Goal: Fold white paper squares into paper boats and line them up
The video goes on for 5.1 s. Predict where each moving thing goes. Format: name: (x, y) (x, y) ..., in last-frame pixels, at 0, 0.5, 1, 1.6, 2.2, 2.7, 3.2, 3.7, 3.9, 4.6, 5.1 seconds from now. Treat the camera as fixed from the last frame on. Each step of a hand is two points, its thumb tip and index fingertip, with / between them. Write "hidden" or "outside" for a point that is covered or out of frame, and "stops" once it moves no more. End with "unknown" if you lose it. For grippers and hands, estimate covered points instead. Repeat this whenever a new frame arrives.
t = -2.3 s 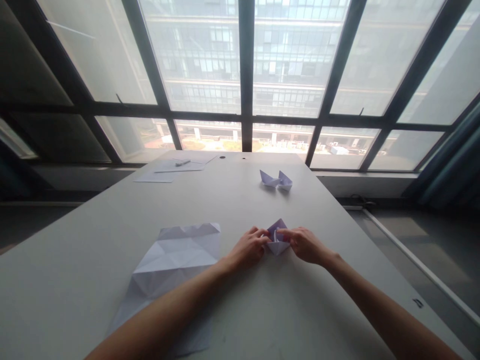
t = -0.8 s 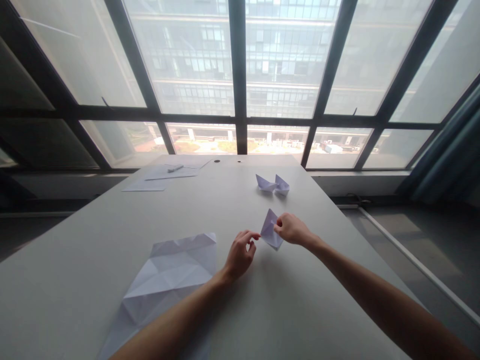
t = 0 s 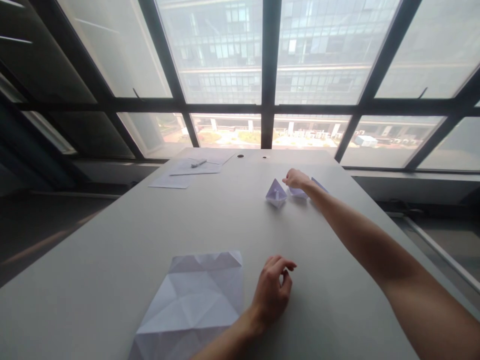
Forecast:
creased white paper sheet: (191, 315) (191, 315) (191, 315) (191, 315) (243, 339) (310, 315) (311, 318) (307, 312) (306, 310) (306, 311) (305, 303)
left hand: (285, 275)/(297, 272) (286, 276)/(297, 274) (285, 276)/(297, 275) (295, 278)/(308, 284) (240, 331)/(246, 289) (308, 306)/(307, 271) (312, 318)/(309, 272) (308, 311)/(303, 267) unknown
right hand: (282, 182)/(287, 182) (298, 187)/(299, 183) (296, 192)/(297, 187) (305, 202)/(305, 208) (268, 325)/(264, 311) (311, 275)/(308, 250) (321, 278)/(312, 253) (312, 278)/(315, 249) (312, 277)/(316, 248) (305, 292)/(301, 260) (316, 272)/(315, 248)

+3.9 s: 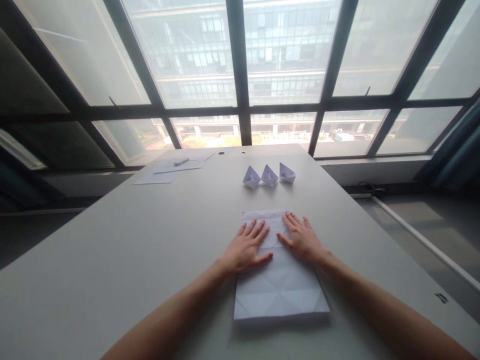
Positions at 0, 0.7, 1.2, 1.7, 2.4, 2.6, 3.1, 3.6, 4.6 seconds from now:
creased white paper sheet: (275, 261) (274, 259) (274, 255) (273, 253) (273, 252) (271, 248) (271, 234) (270, 244) (271, 246)
right hand: (278, 234)/(283, 215) (272, 244)/(270, 224) (281, 230)/(282, 215) (275, 243)/(271, 223) (275, 245)/(271, 227) (278, 238)/(276, 232) (291, 215)/(293, 217) (288, 221)/(288, 208) (273, 236)/(276, 218)

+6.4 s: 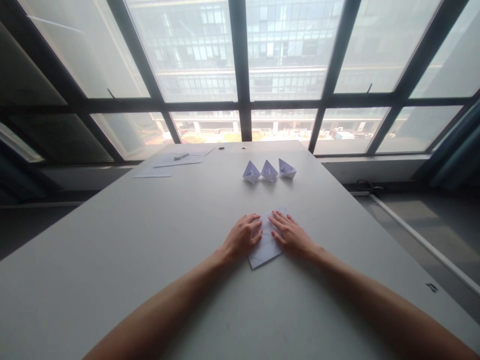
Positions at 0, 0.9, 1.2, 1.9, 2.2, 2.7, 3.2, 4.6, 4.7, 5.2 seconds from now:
left hand: (262, 231)/(266, 225) (262, 238)/(273, 226) (262, 236)/(272, 228) (268, 239)/(265, 218) stops
right hand: (273, 233)/(269, 217) (288, 220)/(284, 204) (293, 219)/(283, 205) (275, 233)/(271, 216) (277, 228)/(279, 211) (269, 236)/(266, 219) (275, 230)/(275, 214) unknown

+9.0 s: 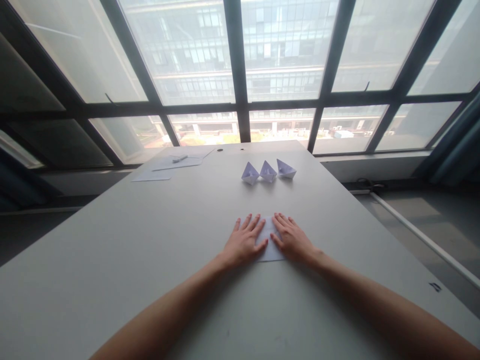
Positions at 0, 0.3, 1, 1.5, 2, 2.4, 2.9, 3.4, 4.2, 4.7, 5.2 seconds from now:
creased white paper sheet: (269, 240) (269, 240) (273, 238) (275, 237) (275, 235) (255, 240) (263, 242) (264, 241) (261, 240) (257, 236) (258, 235)
right hand: (272, 235)/(272, 218) (272, 235)/(272, 218) (282, 225)/(284, 210) (288, 220)/(287, 204) (297, 204)/(290, 200) (265, 243)/(263, 247) (266, 245)/(261, 225) (264, 243)/(264, 219) (267, 250)/(259, 229) unknown

